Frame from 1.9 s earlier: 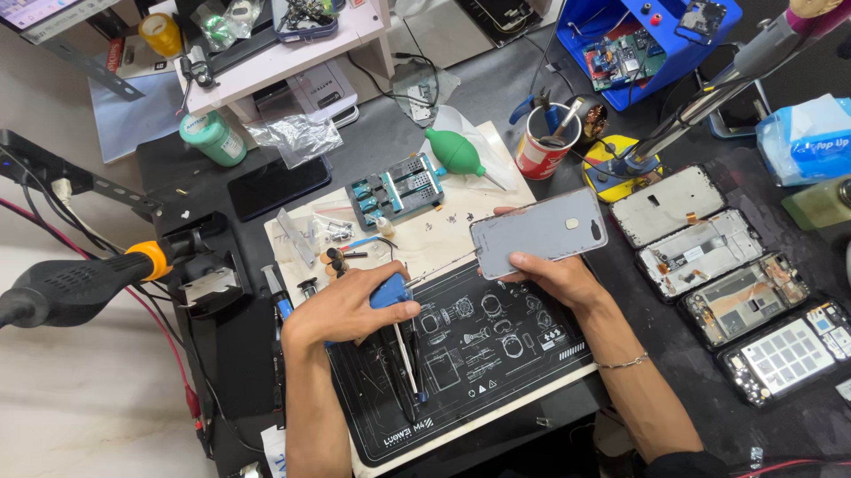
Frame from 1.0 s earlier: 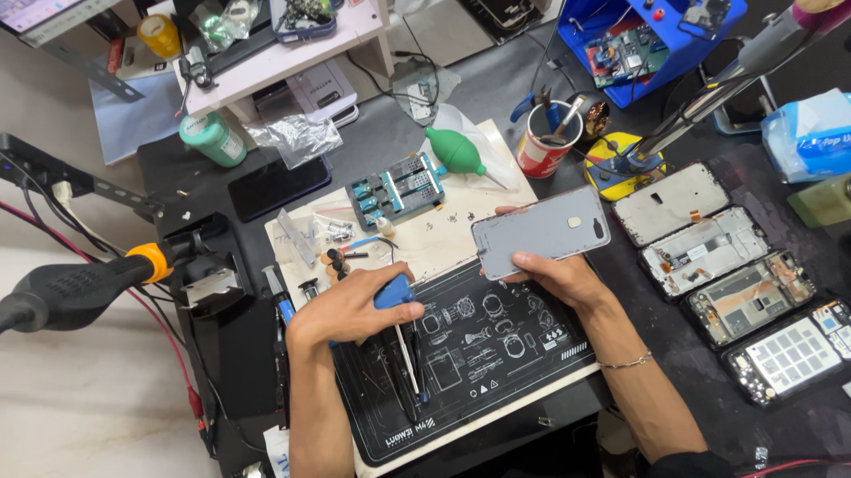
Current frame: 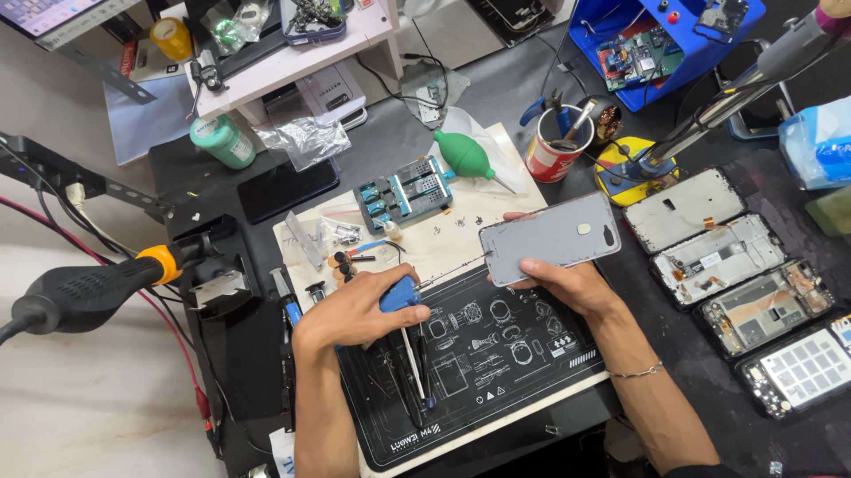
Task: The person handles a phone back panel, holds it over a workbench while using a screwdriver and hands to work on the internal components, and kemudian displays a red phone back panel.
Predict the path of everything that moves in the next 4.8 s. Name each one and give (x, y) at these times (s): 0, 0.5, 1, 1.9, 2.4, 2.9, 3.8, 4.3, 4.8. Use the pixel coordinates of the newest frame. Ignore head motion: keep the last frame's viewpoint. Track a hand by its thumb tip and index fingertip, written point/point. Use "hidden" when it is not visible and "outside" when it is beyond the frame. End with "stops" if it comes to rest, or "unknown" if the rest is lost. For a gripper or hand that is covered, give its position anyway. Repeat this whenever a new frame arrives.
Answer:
blue electric screwdriver tool: (399, 296) (397, 295) (397, 295) (397, 294) (396, 293) (395, 295) (397, 291) (399, 289) (396, 279)
left hand: (426, 315)/(413, 292) (427, 313)/(411, 294) (426, 312)/(412, 290) (426, 311)/(411, 293) (426, 310)/(411, 290) (426, 311)/(410, 291) (427, 309)/(411, 289) (429, 304)/(413, 289) (428, 294)/(413, 266)

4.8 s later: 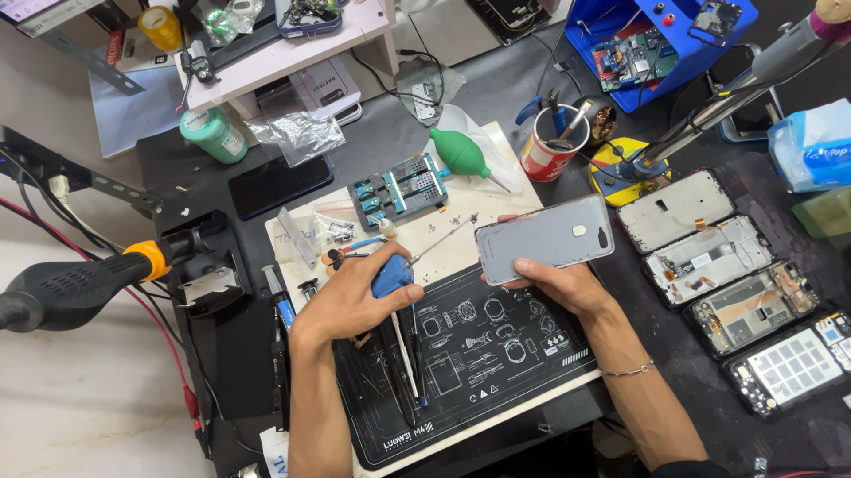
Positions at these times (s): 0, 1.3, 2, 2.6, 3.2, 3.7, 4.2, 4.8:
grey phone back panel: (544, 239) (543, 241) (541, 243) (541, 248) (526, 261) (547, 240) (543, 245) (541, 246)
blue electric screwdriver tool: (391, 278) (394, 287) (388, 292) (389, 296) (391, 290) (394, 299) (393, 301) (388, 305)
left hand: (423, 293)/(407, 264) (427, 303)/(410, 284) (416, 312)/(402, 290) (421, 315)/(408, 288) (419, 308)/(406, 285) (424, 317)/(406, 298) (423, 319)/(407, 297) (418, 323)/(403, 304)
right hand: (516, 264)/(501, 221) (515, 266)/(497, 225) (514, 274)/(496, 231) (521, 279)/(499, 236) (505, 293)/(488, 252) (530, 263)/(513, 229) (532, 270)/(505, 236) (529, 272)/(506, 236)

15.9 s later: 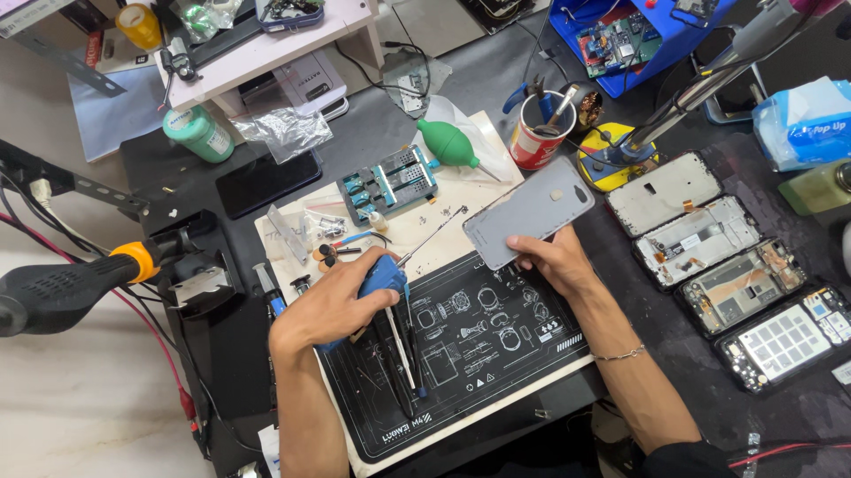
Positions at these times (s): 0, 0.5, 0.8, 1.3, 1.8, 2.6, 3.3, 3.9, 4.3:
blue electric screwdriver tool: (382, 279) (383, 284) (389, 283) (392, 292) (395, 292) (398, 296) stops
left hand: (390, 297)/(394, 270) (392, 301)/(396, 272) (399, 302)/(401, 275) (404, 310)/(406, 279) (402, 308)/(409, 288) (410, 316)/(413, 291) (405, 315)/(407, 294) (408, 319)/(412, 292) (410, 321)/(412, 289)
right hand: (516, 241)/(520, 221) (519, 232)/(508, 222) (519, 225)/(503, 215) (521, 225)/(507, 208) stops

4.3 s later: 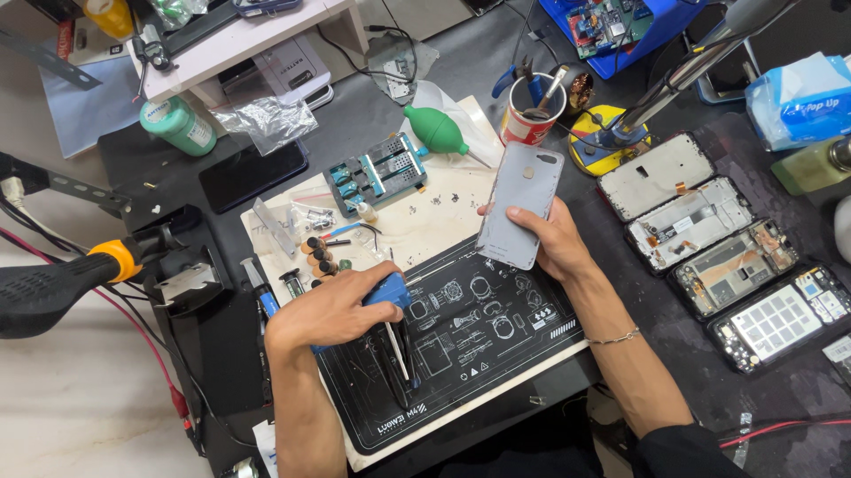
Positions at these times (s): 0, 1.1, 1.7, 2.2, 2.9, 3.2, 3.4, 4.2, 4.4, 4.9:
grey phone back panel: (520, 204) (527, 193) stops
blue electric screwdriver tool: (387, 292) (386, 277) (390, 272) (394, 270) (389, 275) (390, 271) (391, 270) (380, 270) (383, 277) (386, 274)
left hand: (399, 314)/(400, 281) (397, 295)/(395, 272) (406, 286)/(396, 267) (411, 284)/(397, 267) (407, 289)/(393, 270) (408, 287)/(394, 267) (408, 286)/(393, 265) (398, 285)/(386, 263) (401, 294)/(387, 272) (402, 291)/(387, 271)
right hand: (512, 210)/(498, 195) (522, 196)/(508, 178) (521, 201)/(519, 159) (521, 200)/(516, 165) (518, 202)/(520, 157) (515, 202)/(518, 151) (514, 201)/(515, 153) (513, 203)/(512, 156) (515, 202)/(515, 156) (512, 202)/(518, 153)

